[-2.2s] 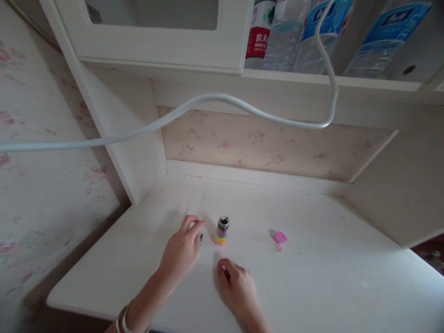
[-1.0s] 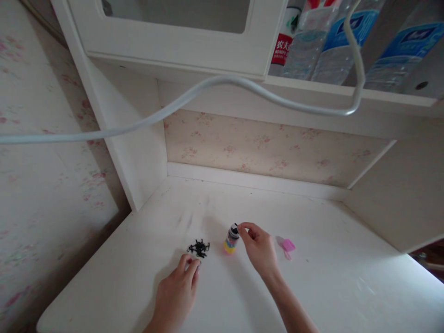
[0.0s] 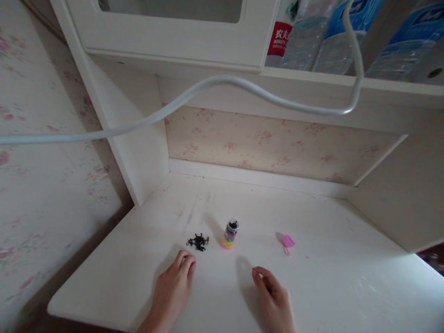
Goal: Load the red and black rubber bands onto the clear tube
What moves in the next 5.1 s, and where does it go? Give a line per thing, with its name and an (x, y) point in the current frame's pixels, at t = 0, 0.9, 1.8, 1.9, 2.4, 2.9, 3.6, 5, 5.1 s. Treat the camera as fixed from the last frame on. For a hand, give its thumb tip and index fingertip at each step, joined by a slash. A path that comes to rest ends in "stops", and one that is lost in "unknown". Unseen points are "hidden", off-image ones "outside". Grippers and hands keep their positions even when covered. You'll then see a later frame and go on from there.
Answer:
left hand: (193, 263)/(196, 263) (235, 217)/(233, 217) (220, 231)/(236, 223) (221, 231)/(237, 224) (224, 230)/(237, 227) (224, 228)/(238, 226) (226, 228)/(235, 227) (225, 230)/(239, 225) (225, 230)/(239, 224)

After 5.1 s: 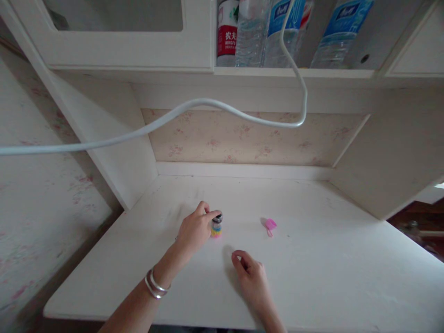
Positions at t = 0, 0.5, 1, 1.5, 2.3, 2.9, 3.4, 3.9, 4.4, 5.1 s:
small black rubber band: hidden hidden hidden hidden (204, 247) (202, 248) (214, 211) hidden hidden hidden
left hand: (206, 220)/(220, 213) (183, 248)/(189, 241) (171, 256)/(176, 252) (171, 257)/(177, 253) (179, 258)/(184, 250) (182, 262)/(189, 251) (185, 266)/(191, 258) (185, 266)/(189, 261) (185, 265)/(189, 261) (198, 253)/(198, 248)
right hand: (234, 257)/(231, 260) (230, 261)/(227, 263) (194, 247)/(193, 245) (195, 238)/(194, 241) (208, 245)/(204, 247) (207, 250)/(203, 253) (219, 213)/(217, 215) (219, 219)/(215, 215) (222, 220)/(216, 213) (245, 253)/(238, 250)

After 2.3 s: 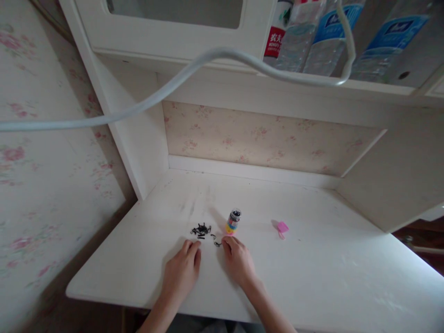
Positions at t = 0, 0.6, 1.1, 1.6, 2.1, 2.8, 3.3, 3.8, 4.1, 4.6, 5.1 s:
small black rubber band: (221, 242) (220, 244) (236, 209) hidden hidden hidden hidden hidden hidden hidden hidden
small black rubber band: (217, 244) (217, 244) (217, 244) (217, 244) (217, 244) (217, 244) (226, 231) (239, 212) (239, 211) hidden hidden
left hand: (197, 251)/(200, 243) (201, 256)/(206, 246) (205, 259)/(208, 252) (204, 259)/(207, 255) (204, 259)/(207, 255) (215, 248)/(215, 243) (224, 230)/(224, 232) (238, 210)/(238, 210) (237, 211)/(237, 209) (224, 221)/(238, 213) (225, 219)/(237, 215)
right hand: (226, 241)/(220, 242) (225, 246)/(220, 248) (241, 212)/(237, 213) (240, 217)/(235, 213) (244, 218)/(236, 211) (262, 252)/(253, 248) stops

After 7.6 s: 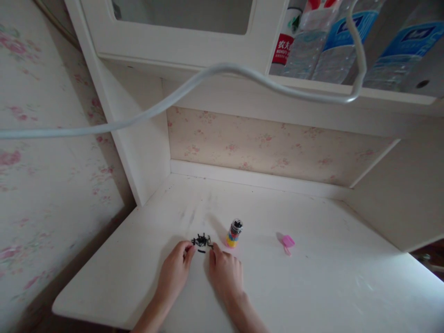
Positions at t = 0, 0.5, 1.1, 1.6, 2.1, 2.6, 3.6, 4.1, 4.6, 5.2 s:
small black rubber band: (210, 245) (228, 234) (236, 221) hidden hidden hidden hidden hidden hidden hidden
small black rubber band: hidden hidden hidden hidden hidden (194, 244) (217, 236) (241, 223) hidden hidden
left hand: (194, 248)/(193, 247) (194, 247)/(195, 247) (194, 249)/(195, 248) (194, 248)/(195, 247) (194, 247)/(194, 247) (192, 246)/(190, 246) (213, 240)/(214, 238) (239, 223)/(239, 222) (229, 226)/(237, 221) (227, 233)/(240, 224)
right hand: (215, 252)/(214, 244) (234, 241)/(229, 240) (242, 225)/(238, 223) (253, 232)/(247, 230) (250, 253)/(242, 253) (247, 256)/(241, 256) stops

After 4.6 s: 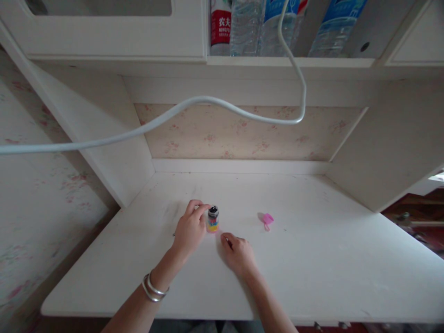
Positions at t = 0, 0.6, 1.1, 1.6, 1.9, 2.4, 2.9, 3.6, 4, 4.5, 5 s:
small black rubber band: (186, 240) (186, 240) (186, 240) (186, 240) (186, 240) (186, 240) (186, 240) (217, 205) (214, 207) hidden hidden
left hand: (202, 213)/(211, 207) (202, 219)/(214, 209) (200, 219)/(214, 211) (201, 218)/(214, 209) (198, 217)/(211, 207) (167, 244)/(172, 238) (168, 249)/(173, 241) (169, 250)/(176, 238) (169, 249)/(176, 237) stops
right hand: (225, 237)/(221, 240) (225, 238)/(221, 240) (225, 238)/(221, 240) (225, 238)/(221, 240) (225, 238)/(221, 240) (224, 239)/(221, 241) (190, 247)/(189, 242) (215, 210)/(216, 211) (214, 210)/(214, 211) (211, 214)/(211, 209) (212, 212)/(211, 211)

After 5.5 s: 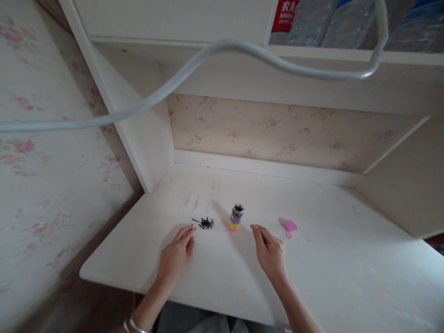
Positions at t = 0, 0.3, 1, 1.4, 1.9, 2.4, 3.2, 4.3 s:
small black rubber band: (194, 227) (194, 229) (191, 224) (208, 207) (243, 206) hidden hidden hidden
left hand: (191, 238)/(196, 230) (189, 237)/(191, 231) (191, 225)/(190, 228) (208, 209)/(208, 210) (242, 206)/(242, 208) (223, 216)/(224, 213) (191, 244)/(196, 235) (188, 243)/(194, 237)
right hand: (255, 228)/(250, 229) (254, 233)/(249, 239) (253, 235)/(246, 240) (252, 234)/(246, 242) (252, 235)/(246, 242) (251, 234)/(246, 242) (244, 218)/(244, 209) (235, 210)/(235, 213)

